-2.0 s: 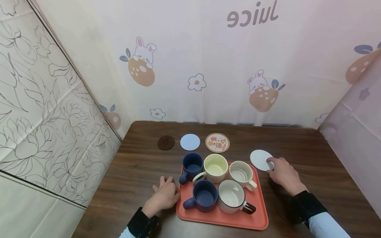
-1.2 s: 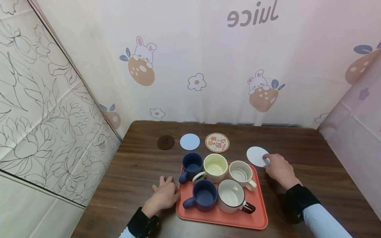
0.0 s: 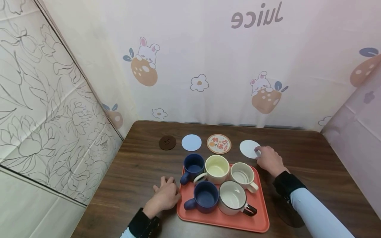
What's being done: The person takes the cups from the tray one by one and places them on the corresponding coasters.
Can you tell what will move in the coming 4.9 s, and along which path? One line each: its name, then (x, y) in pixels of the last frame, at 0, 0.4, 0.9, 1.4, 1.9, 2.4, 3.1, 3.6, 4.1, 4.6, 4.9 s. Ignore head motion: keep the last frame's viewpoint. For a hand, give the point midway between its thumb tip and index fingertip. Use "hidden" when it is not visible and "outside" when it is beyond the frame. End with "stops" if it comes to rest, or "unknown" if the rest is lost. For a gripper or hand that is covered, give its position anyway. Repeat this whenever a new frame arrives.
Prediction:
dark brown round coaster: (290, 212) (290, 212) (290, 212) (290, 212) (290, 212) (288, 212) (284, 202) (283, 197) (283, 192) (282, 190) (281, 187)
right hand: (263, 157) (262, 156) (262, 155) (267, 157) (287, 191) (295, 214) (292, 208) (291, 204) (291, 200) (286, 203) (286, 202)

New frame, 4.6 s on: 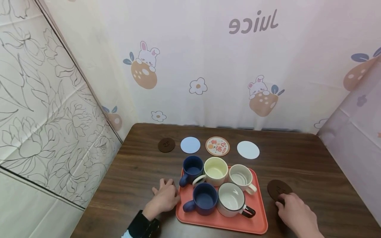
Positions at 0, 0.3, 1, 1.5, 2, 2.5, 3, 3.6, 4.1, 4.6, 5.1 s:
dark brown round coaster: (280, 191) (279, 188) (277, 179) (277, 170) (278, 162) (278, 156) stops
left hand: (183, 202) (183, 202) (183, 202) (182, 202) (182, 202) (183, 202) (182, 202) (182, 203) (186, 195) (191, 185) (191, 183)
right hand: (284, 204) (284, 203) (287, 197) (288, 188) (289, 179) (289, 172) (289, 170) (283, 173) (266, 184) (263, 186) (262, 188)

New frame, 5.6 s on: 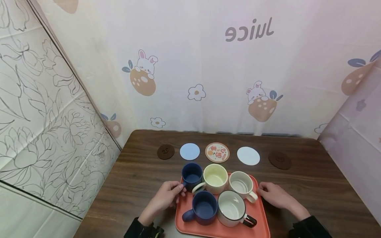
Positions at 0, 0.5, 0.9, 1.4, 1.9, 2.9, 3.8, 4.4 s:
navy blue mug: (192, 175) (192, 175) (192, 175) (190, 172) (180, 165) (165, 151) (163, 146) (164, 146)
left hand: (190, 190) (191, 189) (191, 189) (189, 186) (181, 177) (167, 161) (166, 155) (166, 154)

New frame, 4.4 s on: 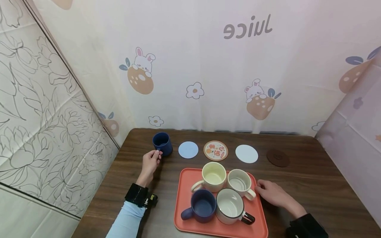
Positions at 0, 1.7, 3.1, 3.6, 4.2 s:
left hand: (165, 153) (162, 151) (207, 188) stops

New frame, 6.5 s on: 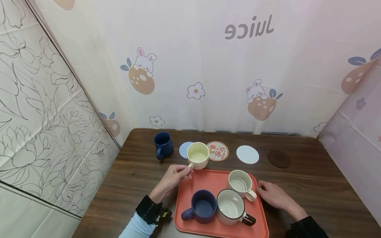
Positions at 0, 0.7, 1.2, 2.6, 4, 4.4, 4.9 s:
pale yellow mug: (198, 155) (191, 147) (189, 145) stops
left hand: (197, 170) (195, 162) (193, 159) (194, 156) (186, 162) (192, 195) (195, 216)

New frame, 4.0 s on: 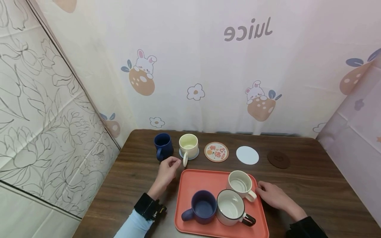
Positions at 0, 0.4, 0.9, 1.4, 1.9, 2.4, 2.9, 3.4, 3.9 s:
wide indigo blue mug: (204, 207) (204, 207) (204, 207) (204, 207) (203, 207) (203, 207) (203, 207) (204, 205) (205, 194)
left hand: (186, 162) (193, 196) (195, 216) (194, 221) (193, 219) (193, 218) (194, 217) (194, 217) (198, 208)

